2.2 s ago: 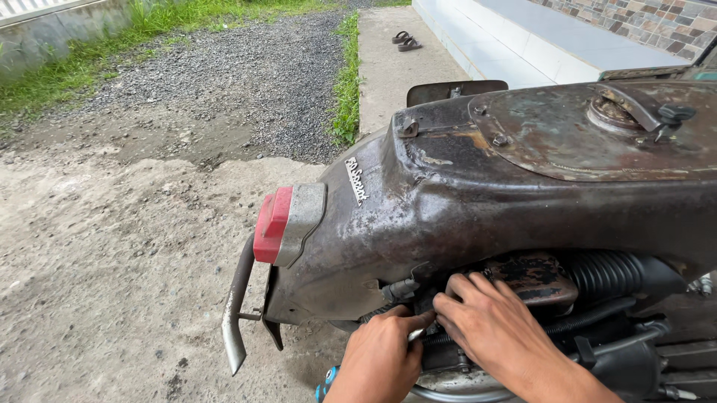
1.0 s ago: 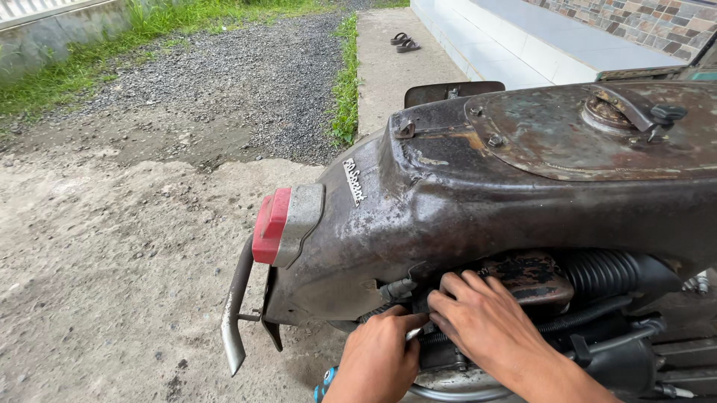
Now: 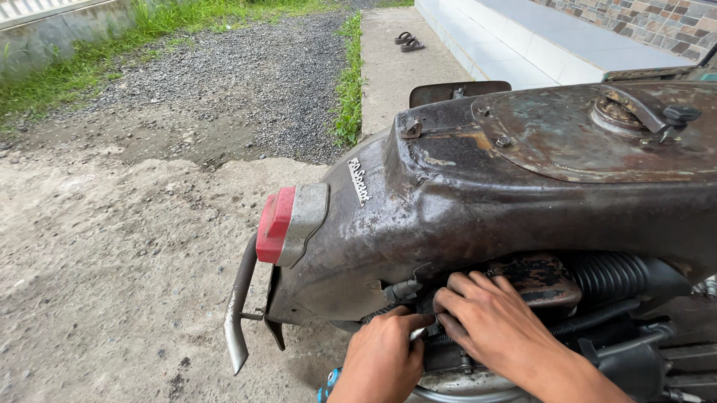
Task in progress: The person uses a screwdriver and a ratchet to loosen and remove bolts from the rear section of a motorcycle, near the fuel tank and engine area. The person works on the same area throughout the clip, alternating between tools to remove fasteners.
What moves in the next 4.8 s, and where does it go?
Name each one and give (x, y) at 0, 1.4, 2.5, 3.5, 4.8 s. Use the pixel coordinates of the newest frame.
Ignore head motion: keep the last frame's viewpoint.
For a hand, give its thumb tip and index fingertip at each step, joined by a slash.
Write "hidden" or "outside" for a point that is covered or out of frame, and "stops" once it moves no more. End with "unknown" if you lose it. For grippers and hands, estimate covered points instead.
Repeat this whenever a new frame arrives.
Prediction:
left hand: (416, 344)/(433, 325) (417, 343)/(430, 330) (419, 344)/(422, 338) (418, 341)/(417, 339) (420, 344)/(423, 334)

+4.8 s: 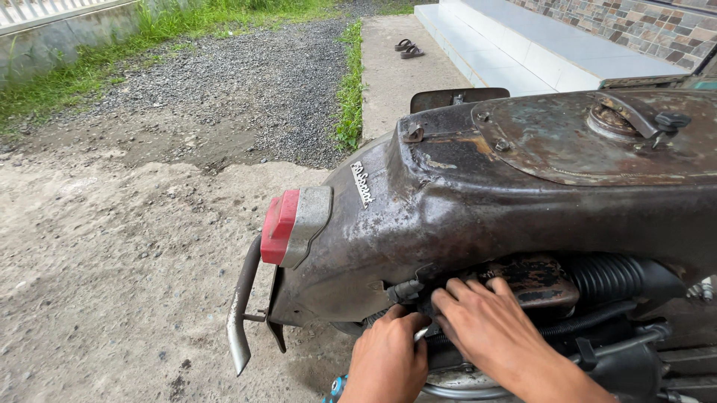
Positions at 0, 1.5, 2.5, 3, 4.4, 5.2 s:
blue and black screwdriver: (337, 386) (338, 387) (339, 388) (338, 388) (393, 395) (472, 272)
left hand: (421, 344)/(424, 334) (423, 343)/(426, 332) (422, 345)/(425, 335) (422, 344)/(429, 327) (381, 302)/(408, 295) (355, 281)/(384, 267)
right hand: (441, 318)/(440, 309) (438, 316)/(445, 311) (442, 316)/(446, 311) (440, 319)/(448, 315) (453, 298)/(455, 303) (535, 270)/(507, 246)

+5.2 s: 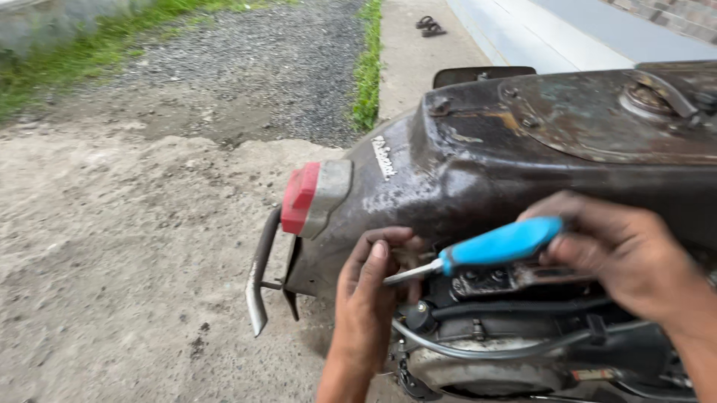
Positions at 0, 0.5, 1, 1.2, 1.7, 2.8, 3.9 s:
blue and black screwdriver: (493, 246) (484, 227) (479, 232) (477, 230) (477, 229) (465, 245) (457, 244)
left hand: (381, 247)/(408, 236) (476, 277)/(470, 274) (475, 273)/(465, 280) (473, 272)/(466, 274) (471, 271)/(455, 291) (470, 281)/(462, 292) (471, 277)/(456, 294)
right hand: (558, 246)/(531, 223) (488, 227)/(484, 202) (492, 231)/(471, 198) (481, 226)/(470, 194) (453, 234)/(465, 199) (469, 239)/(439, 213) (434, 189)/(442, 224)

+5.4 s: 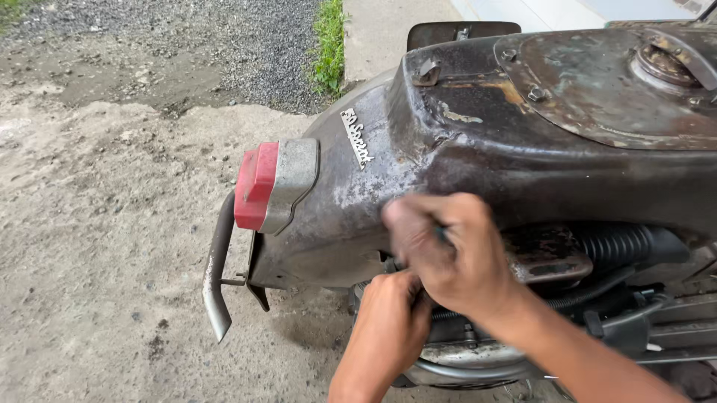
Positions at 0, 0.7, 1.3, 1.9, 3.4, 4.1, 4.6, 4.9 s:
blue and black screwdriver: (441, 237) (439, 232) (440, 237) (437, 243) (447, 251) (463, 237) (441, 244) (477, 258)
left hand: (424, 299)/(414, 313) (420, 298)/(410, 310) (456, 291)/(445, 293) (449, 280)/(436, 279) (452, 285)/(445, 290) (447, 288)/(444, 294) (436, 289)/(431, 292) (458, 288)/(454, 275)
right hand: (397, 213)/(406, 263) (402, 219)/(417, 252) (434, 252)/(409, 214) (432, 277)/(396, 196) (449, 258)/(411, 215) (419, 255)/(478, 231) (438, 273)/(407, 218) (506, 264)/(449, 201)

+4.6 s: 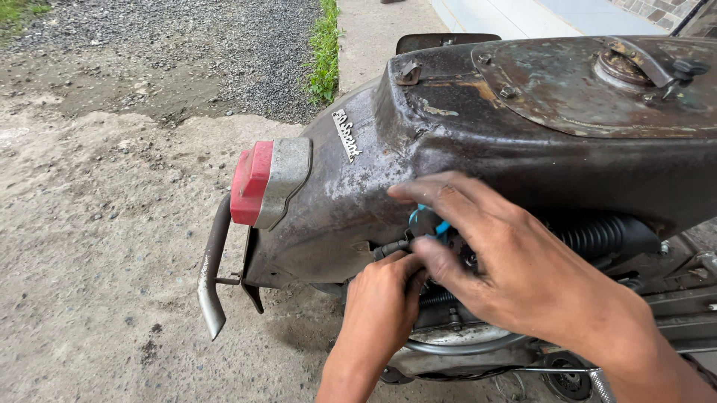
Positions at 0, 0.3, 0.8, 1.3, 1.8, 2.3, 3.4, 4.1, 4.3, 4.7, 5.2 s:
blue and black screwdriver: (427, 226) (459, 236) (410, 251) (351, 238) (387, 241) (395, 240) (381, 267) (381, 261) (365, 256) (371, 254) (362, 255)
long silver bolt: hidden hidden hidden hidden hidden hidden (451, 257) (438, 255) (423, 260) stops
left hand: (425, 274)/(421, 277) (445, 270)/(442, 260) (442, 267)/(423, 241) (390, 259)/(376, 242) (410, 262)/(391, 266) (415, 262)/(398, 257) (422, 273)/(421, 262) (415, 272)/(410, 276) (404, 264)/(403, 256) (407, 265)/(407, 256) (407, 265)/(411, 256)
right hand: (421, 243)/(393, 196) (482, 232)/(429, 175) (514, 235)/(482, 200) (435, 280)/(433, 278) (425, 284)/(430, 270) (428, 282)/(436, 272) (473, 241)/(457, 243) (456, 253)/(446, 242) (443, 265)/(435, 265) (440, 274)/(437, 265) (438, 273)/(437, 270)

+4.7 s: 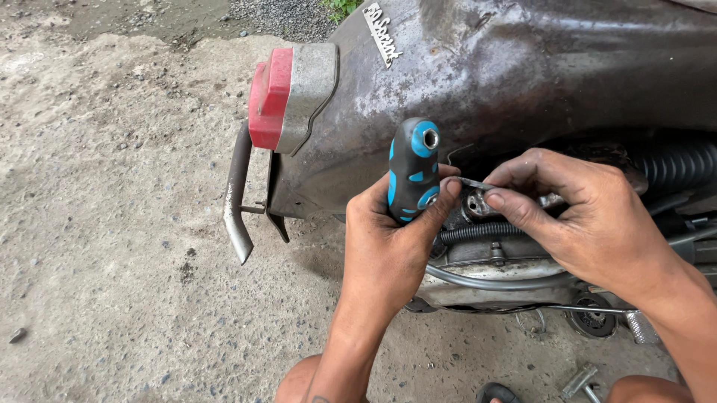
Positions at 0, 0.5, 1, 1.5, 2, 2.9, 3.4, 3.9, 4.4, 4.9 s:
blue and black screwdriver: (413, 174) (402, 175) (407, 178) (380, 168) (384, 168) (396, 171) (419, 174) (456, 184) (448, 182) (442, 181)
long silver bolt: (475, 184) (476, 182) (481, 186) (480, 178) (488, 176) (508, 173) (536, 171) (589, 181) (609, 171) (494, 197)
left hand: (458, 186)/(457, 176) (457, 187)/(462, 177) (469, 192)/(469, 185) (441, 172)/(445, 175) (444, 175)/(448, 177) (461, 182)/(464, 180) (477, 186)/(478, 205) (480, 207)/(463, 215) (474, 208)/(453, 226) (459, 216)/(448, 227)
right hand: (493, 200)/(489, 190) (492, 199)/(489, 196) (493, 200)/(489, 193) (501, 193)/(497, 185) (508, 184)/(508, 177) (524, 179)/(517, 165) (552, 164)/(526, 165) (601, 166)/(592, 174) (620, 154)/(610, 179) (492, 206)/(492, 202)

